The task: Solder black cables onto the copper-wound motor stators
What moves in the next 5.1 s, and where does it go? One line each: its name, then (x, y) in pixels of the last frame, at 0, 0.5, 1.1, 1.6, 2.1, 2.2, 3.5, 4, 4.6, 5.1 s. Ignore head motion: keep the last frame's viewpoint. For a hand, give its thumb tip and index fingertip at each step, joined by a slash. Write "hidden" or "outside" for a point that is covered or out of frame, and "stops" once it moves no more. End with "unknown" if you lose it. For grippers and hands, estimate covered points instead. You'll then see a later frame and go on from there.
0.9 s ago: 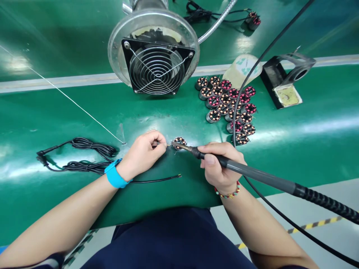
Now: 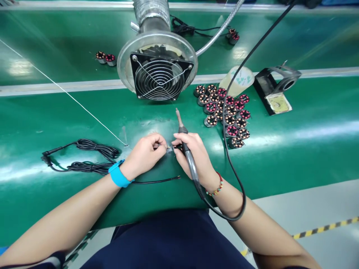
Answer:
soldering iron: (189, 158) (184, 157) (182, 159) (186, 158) (189, 156) (190, 158) (231, 170) (242, 176) (242, 177) (197, 161)
copper-wound motor stator: (178, 148) (175, 149) (169, 147) (174, 150) (176, 148) (176, 149) (180, 147) (180, 147) (180, 147) (177, 146)
bundled black cable: (98, 148) (93, 149) (83, 148) (87, 149) (89, 149) (88, 149) (106, 148) (109, 148) (110, 148) (107, 148)
left hand: (164, 147)/(165, 150) (163, 147)/(165, 150) (163, 144)/(164, 149) (167, 150)/(171, 155) (165, 153)/(170, 155) (165, 151)/(170, 155) (164, 149)/(167, 155) stops
right hand: (176, 148)/(170, 137) (174, 150)/(167, 139) (173, 152)/(164, 142) (174, 152)/(168, 139) (176, 150)/(170, 138) (176, 150)/(171, 137) (196, 150)/(194, 146) (198, 157)/(194, 159) (201, 157)/(194, 157) (179, 149)/(174, 136)

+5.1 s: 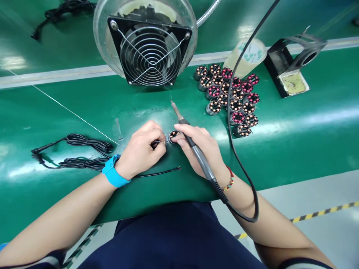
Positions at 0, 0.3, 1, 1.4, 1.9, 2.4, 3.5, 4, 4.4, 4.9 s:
soldering iron: (198, 153) (184, 148) (187, 149) (184, 150) (190, 147) (188, 147) (209, 130) (192, 156) (181, 153) (185, 155)
copper-wound motor stator: (174, 137) (174, 137) (175, 140) (175, 141) (177, 140) (178, 138) (160, 108) stops
bundled black cable: (90, 143) (89, 143) (88, 143) (89, 143) (87, 143) (91, 150) (60, 109) stops
copper-wound motor stator: (214, 108) (214, 108) (214, 108) (214, 108) (214, 108) (214, 108) (215, 106) (170, 139) (170, 144) (168, 145)
left hand: (161, 141)/(164, 146) (160, 140)/(164, 144) (163, 136)/(158, 144) (167, 138)/(164, 145) (159, 134)/(159, 132) (113, 136)/(116, 127) (127, 142)/(125, 156) (153, 132)/(150, 142) (165, 139)/(155, 148) (155, 133)/(150, 140)
right hand: (177, 140)/(170, 126) (174, 140)/(164, 127) (176, 143)/(167, 126) (173, 142)/(164, 129) (177, 140)/(171, 124) (176, 142)/(172, 125) (203, 122)/(202, 107) (179, 144)/(169, 132) (169, 148)/(163, 135) (169, 150)/(165, 136)

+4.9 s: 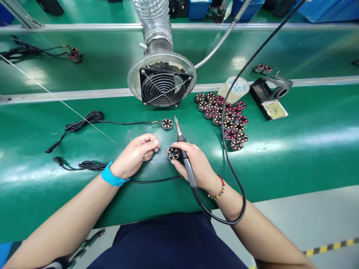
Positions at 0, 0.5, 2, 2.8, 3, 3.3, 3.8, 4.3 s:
soldering iron: (187, 163) (186, 165) (186, 167) (190, 161) (196, 160) (201, 158) (201, 157) (205, 166)
copper-wound motor stator: (173, 154) (172, 155) (171, 156) (178, 152) stops
bundled black cable: (94, 166) (94, 166) (94, 166) (102, 166) stops
left hand: (163, 143)/(159, 149) (164, 142)/(158, 149) (164, 142)/(161, 154) (168, 168)/(166, 172) (169, 162)/(163, 165) (168, 160)/(162, 161) (170, 149)/(168, 161) (176, 158)/(171, 170)
right hand: (173, 158)/(171, 146) (172, 161)/(168, 149) (173, 162)/(168, 151) (185, 157)/(174, 144) (185, 156)/(177, 143) (179, 156)/(183, 138) (177, 156)/(183, 137) (177, 160)/(183, 143)

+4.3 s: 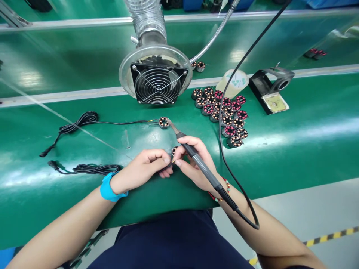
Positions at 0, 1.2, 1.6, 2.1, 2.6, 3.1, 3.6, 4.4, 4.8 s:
soldering iron: (203, 165) (216, 190) (214, 188) (214, 186) (197, 163) (184, 156) (183, 161) (199, 162) (222, 193)
left hand: (173, 158)/(168, 170) (164, 149)/(163, 155) (165, 148)/(164, 154) (165, 148)/(165, 153) (165, 147)/(165, 152) (163, 148)/(164, 153) (163, 148)/(162, 149) (162, 152)/(164, 156) (163, 153)/(164, 156)
right hand: (174, 160)/(179, 142) (189, 171)/(189, 166) (187, 171)/(188, 165) (188, 170)/(190, 160) (179, 151)/(172, 138) (173, 149)/(167, 134) (172, 153)/(166, 139) (181, 149)/(176, 135) (193, 172)/(192, 166)

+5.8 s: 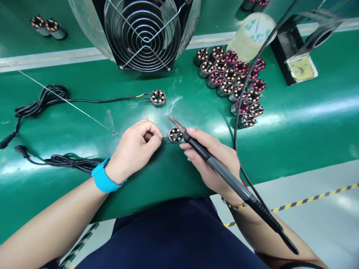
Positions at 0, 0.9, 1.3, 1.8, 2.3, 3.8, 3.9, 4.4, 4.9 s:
soldering iron: (222, 170) (185, 146) (189, 146) (187, 148) (186, 146) (232, 190) (232, 190) (234, 189) (195, 149)
bundled black cable: (75, 162) (65, 162) (64, 163) (64, 164) (66, 165) (73, 163) (73, 163) (71, 163) (68, 164)
right hand: (187, 150)/(183, 132) (169, 137)/(160, 122) (170, 137)/(163, 119) (175, 139)/(160, 125) (171, 135)/(161, 118) (191, 167)/(192, 161) (192, 166)/(193, 161) (193, 163)/(195, 153) (174, 137)/(164, 123)

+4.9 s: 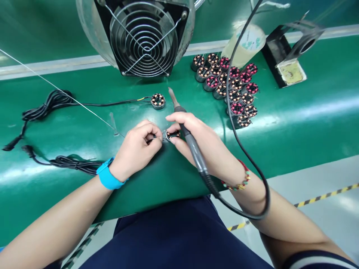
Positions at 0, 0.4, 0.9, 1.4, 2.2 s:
soldering iron: (194, 148) (183, 145) (181, 147) (180, 149) (178, 151)
bundled black cable: (75, 163) (73, 163) (66, 162) stops
left hand: (158, 138)/(161, 141) (156, 139)/(160, 135) (155, 135)/(153, 141) (162, 136)/(162, 141) (159, 133)/(155, 145)
right hand: (173, 137)/(165, 124) (172, 136)/(161, 124) (170, 141)/(160, 124) (169, 140)/(159, 126) (168, 143)/(158, 127)

